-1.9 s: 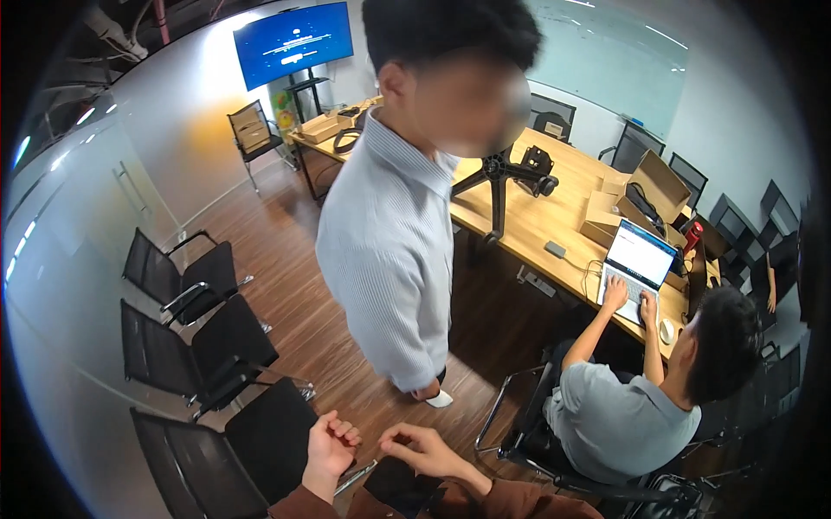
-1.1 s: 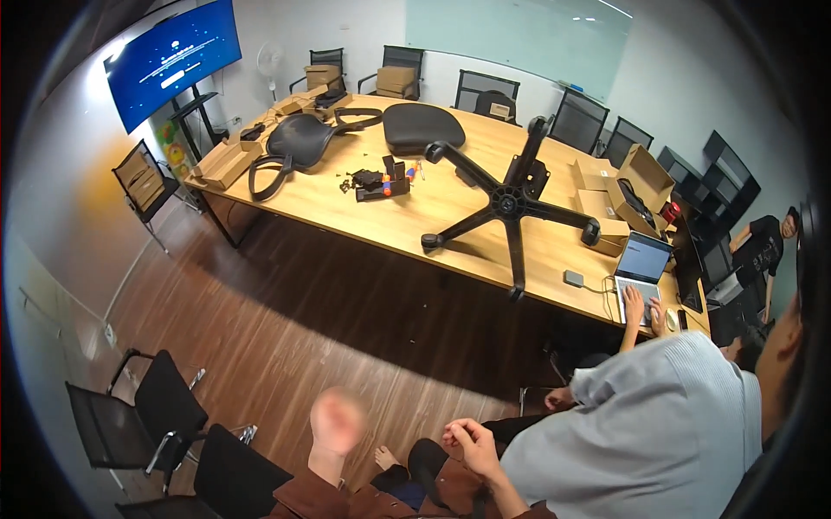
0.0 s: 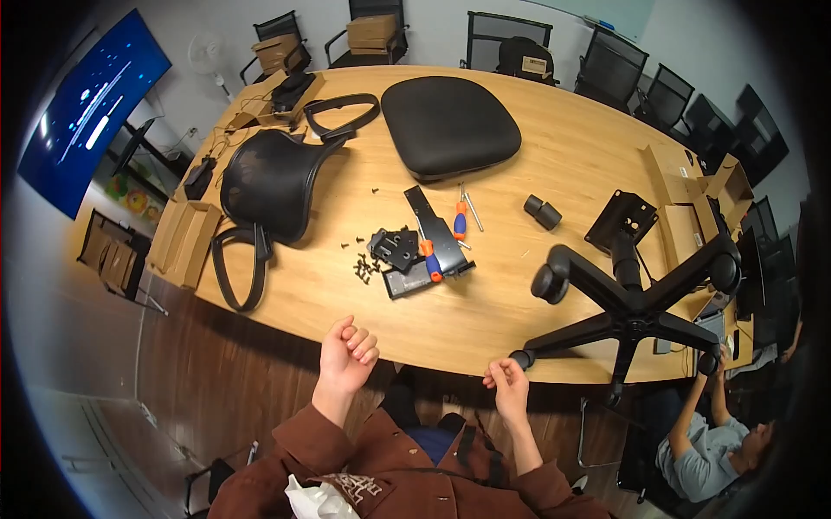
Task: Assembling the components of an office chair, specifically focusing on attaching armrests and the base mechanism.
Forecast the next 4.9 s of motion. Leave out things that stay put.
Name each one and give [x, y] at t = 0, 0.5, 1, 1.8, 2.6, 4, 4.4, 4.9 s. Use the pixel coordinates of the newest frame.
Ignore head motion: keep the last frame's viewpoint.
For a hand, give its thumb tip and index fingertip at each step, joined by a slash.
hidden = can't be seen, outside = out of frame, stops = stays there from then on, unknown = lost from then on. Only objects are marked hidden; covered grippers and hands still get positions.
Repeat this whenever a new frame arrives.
orange and blue screwdriver: [430, 261] [430, 261] [430, 261] [430, 261] [433, 268] [341, 285] [347, 279] [349, 275]
orange and blue screwdriver: [461, 217] [461, 217] [461, 217] [461, 217] [461, 217] [508, 247] [508, 320] [489, 348]
long black metal backrest bar: [436, 234] [436, 234] [440, 233] [440, 241] [448, 250] stops
left hand: [349, 317]/[342, 340] [330, 245]/[318, 263] [343, 230]/[334, 246] [363, 258]/[355, 272] [439, 286]/[422, 284] [355, 304]/[348, 300] [352, 295]/[342, 296] [356, 292]/[338, 292]
right hand: [495, 364]/[491, 366] [457, 295]/[487, 281] [446, 279]/[459, 271] [454, 291]/[466, 282] [474, 320]/[506, 290] [508, 262]/[501, 265] [501, 331]/[498, 336] [476, 349]/[475, 357]

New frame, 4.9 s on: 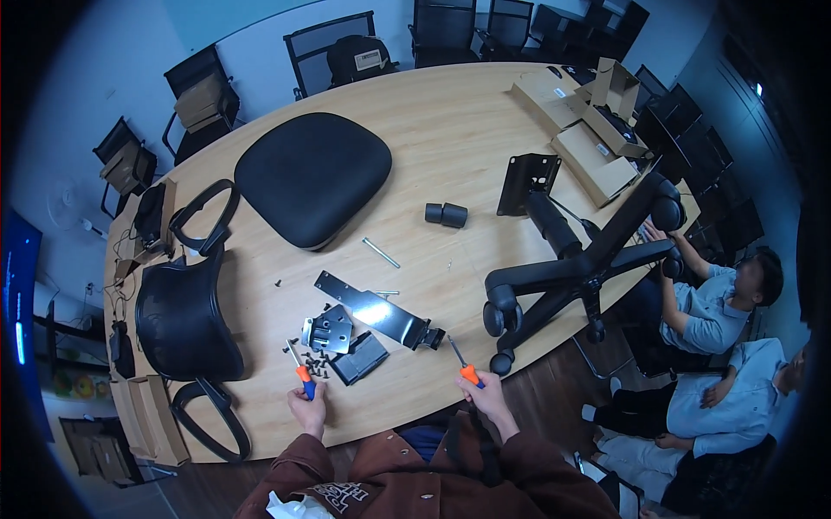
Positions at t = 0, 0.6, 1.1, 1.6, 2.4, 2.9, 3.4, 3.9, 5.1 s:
orange and blue screwdriver: [469, 374] [503, 386] [508, 376] [510, 386] [498, 375] [506, 380] [498, 377] [499, 378] [516, 373]
black chair seat cushion: [313, 178] [313, 178] [313, 178] [314, 176] [307, 125] [292, 146] [269, 157] [265, 156] [296, 135]
left hand: [319, 384]/[305, 393] [284, 361]/[273, 369] [296, 293]/[279, 301] [316, 247]/[305, 212] [264, 125]/[248, 97] [232, 119]/[206, 103] [202, 142]/[177, 132] [203, 144]/[168, 152] [234, 86]/[196, 69]
right hand: [457, 378]/[460, 384] [486, 388]/[494, 397] [492, 383]/[503, 392] [494, 394]/[506, 404] [482, 380]/[491, 391] [489, 384]/[498, 395] [482, 383]/[491, 392] [480, 383]/[489, 394] [495, 375]/[504, 388]

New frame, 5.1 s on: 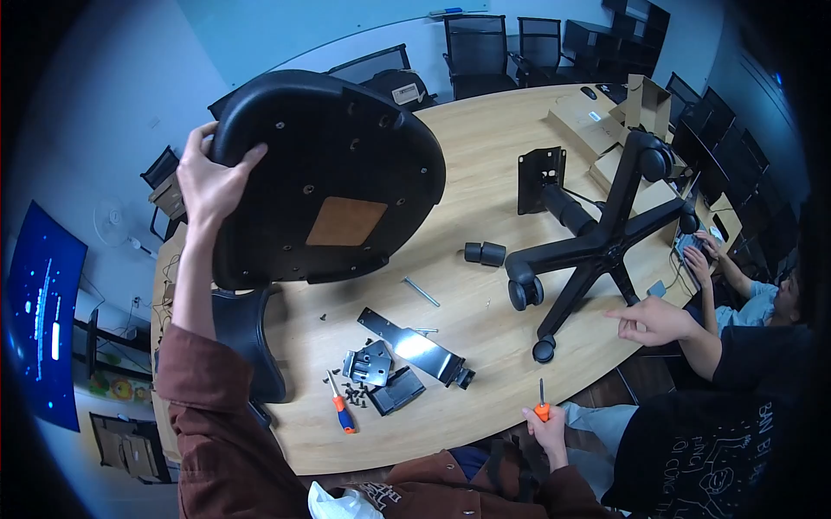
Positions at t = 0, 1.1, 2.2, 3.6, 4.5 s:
orange and blue screwdriver: [543, 410] [443, 329] [583, 213] [693, 269] [578, 345]
black chair seat cushion: [327, 184] [242, 248] [407, 200] [369, 153] [426, 183]
left hand: [260, 146]/[223, 129] [90, 243]/[75, 206] [170, 397]/[192, 315] [320, 249]/[302, 218] [380, 220]/[376, 202]
right hand: [524, 411]/[532, 423] [405, 352]/[421, 305] [547, 213]/[539, 193] [682, 260]/[678, 286] [573, 349]/[565, 344]

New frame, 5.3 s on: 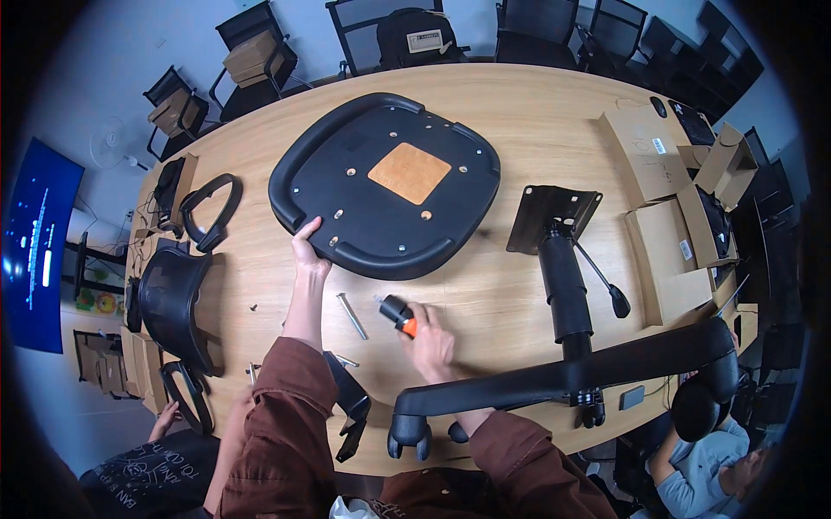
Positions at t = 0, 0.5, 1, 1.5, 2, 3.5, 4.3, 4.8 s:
orange and blue screwdriver: [409, 327] [355, 358] [384, 397] [420, 422] [449, 419] [448, 439] [284, 364] [289, 360]
black chair seat cushion: [386, 186] [399, 195] [401, 220] [403, 240] [408, 233] stops
black plastic cylinder knob: [396, 311] [349, 346] [343, 356] stops
left hand: [318, 219]/[323, 210] [350, 237]/[355, 234] [375, 282]/[379, 277] [394, 301]/[391, 299] [335, 368]/[345, 367] [235, 367]/[242, 376] [208, 364]/[212, 364] [182, 371]/[188, 373]
right hand: [403, 335]/[413, 306] [358, 361]/[359, 336] [380, 392]/[384, 360] [414, 421]/[425, 413] [433, 427]/[441, 423] [433, 427]/[438, 438] [269, 364]/[281, 366] [285, 378]/[293, 360]

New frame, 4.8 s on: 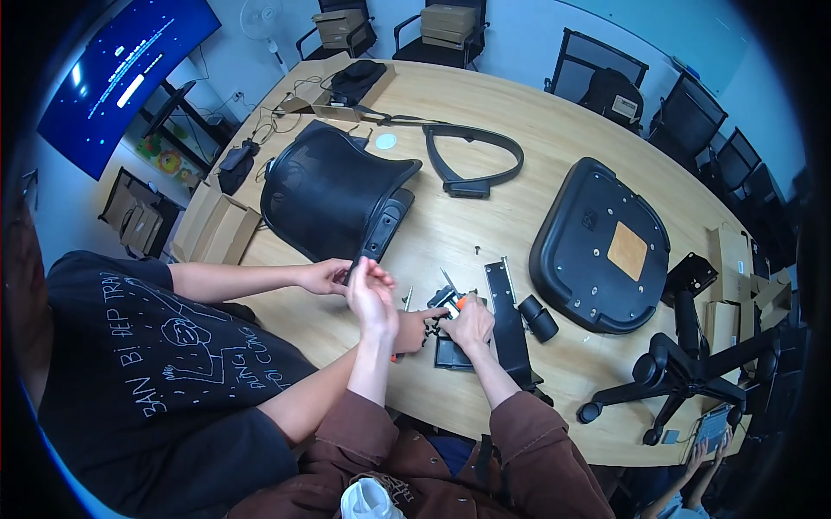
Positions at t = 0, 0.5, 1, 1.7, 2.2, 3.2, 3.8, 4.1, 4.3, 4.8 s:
orange and blue screwdriver: [461, 302] [489, 297] [443, 309] [417, 262] [427, 277] [398, 287] [481, 285] [478, 286] [478, 286] [503, 283]
black loop armrest: [382, 231] [382, 231] [382, 231] [382, 231] [388, 277] [381, 286] [396, 273] [407, 272] [406, 275] [413, 269]
black metal mounting bracket: [445, 301] [458, 300] [386, 290] [352, 248] [368, 258] [327, 266] [353, 279] [362, 281] [361, 285] [364, 294]
left hand: [361, 259]/[370, 265] [369, 259]/[371, 268] [382, 298]/[382, 287] [352, 245]/[351, 241] [369, 256]/[365, 252] [360, 266]/[380, 269] [392, 283]/[402, 294] [402, 287]/[411, 297] [402, 290]/[411, 299] [407, 299]/[418, 310]
right hand: [446, 319]/[465, 304] [460, 310]/[478, 303] [422, 290]/[437, 305] [396, 252]/[405, 259] [401, 269]/[413, 275] [376, 281]/[386, 287] [471, 286]/[481, 288] [466, 289]/[479, 289] [470, 291]/[481, 292] [475, 281]/[473, 267]

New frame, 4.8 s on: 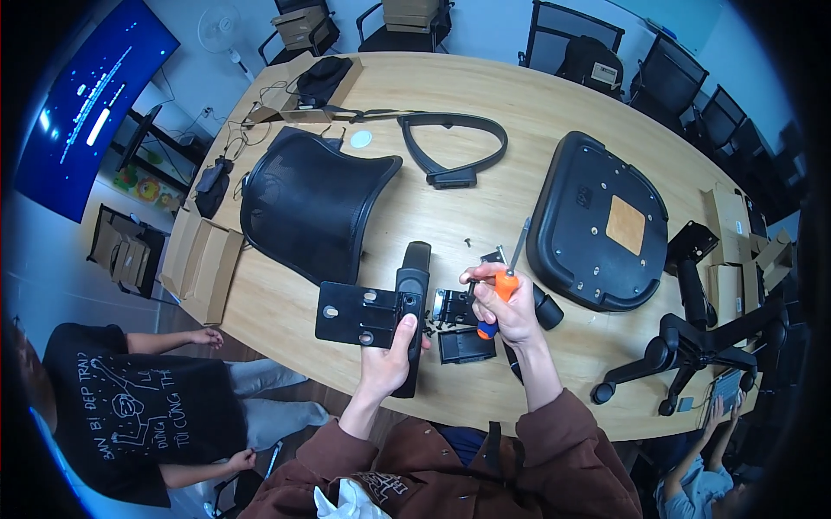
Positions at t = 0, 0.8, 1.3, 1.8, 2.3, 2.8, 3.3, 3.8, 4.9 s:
orange and blue screwdriver: [505, 285] [466, 280] [491, 246] [472, 245] [488, 251] [472, 268] [464, 324] [464, 339] [532, 330]
black loop armrest: [410, 311] [365, 310] [359, 299] [365, 294] [363, 293] [354, 295] [379, 312] [406, 330] [433, 350]
black metal mounting bracket: [361, 315] [312, 332] [313, 337] [327, 346] [333, 354] [339, 354] [366, 337] [383, 343] [397, 334]
small black screw: [467, 241] [467, 241] [467, 241] [461, 250] [453, 262] [439, 283] [414, 319] [423, 330] hidden
left hand: [407, 314]/[419, 323] [353, 324]/[369, 324] [353, 329]/[368, 324] [372, 341]/[389, 350] [381, 345]/[390, 346] [388, 346]/[396, 350] [413, 337]/[420, 332] [429, 347]/[434, 338] [441, 343]/[444, 349]
right hand: [475, 287]/[472, 273] [461, 285]/[466, 280] [473, 245]/[484, 245] [467, 245]/[472, 241] [480, 250]/[487, 245] [456, 272]/[465, 266] [421, 330]/[427, 318] [431, 339]/[436, 324] [522, 351]/[529, 310]

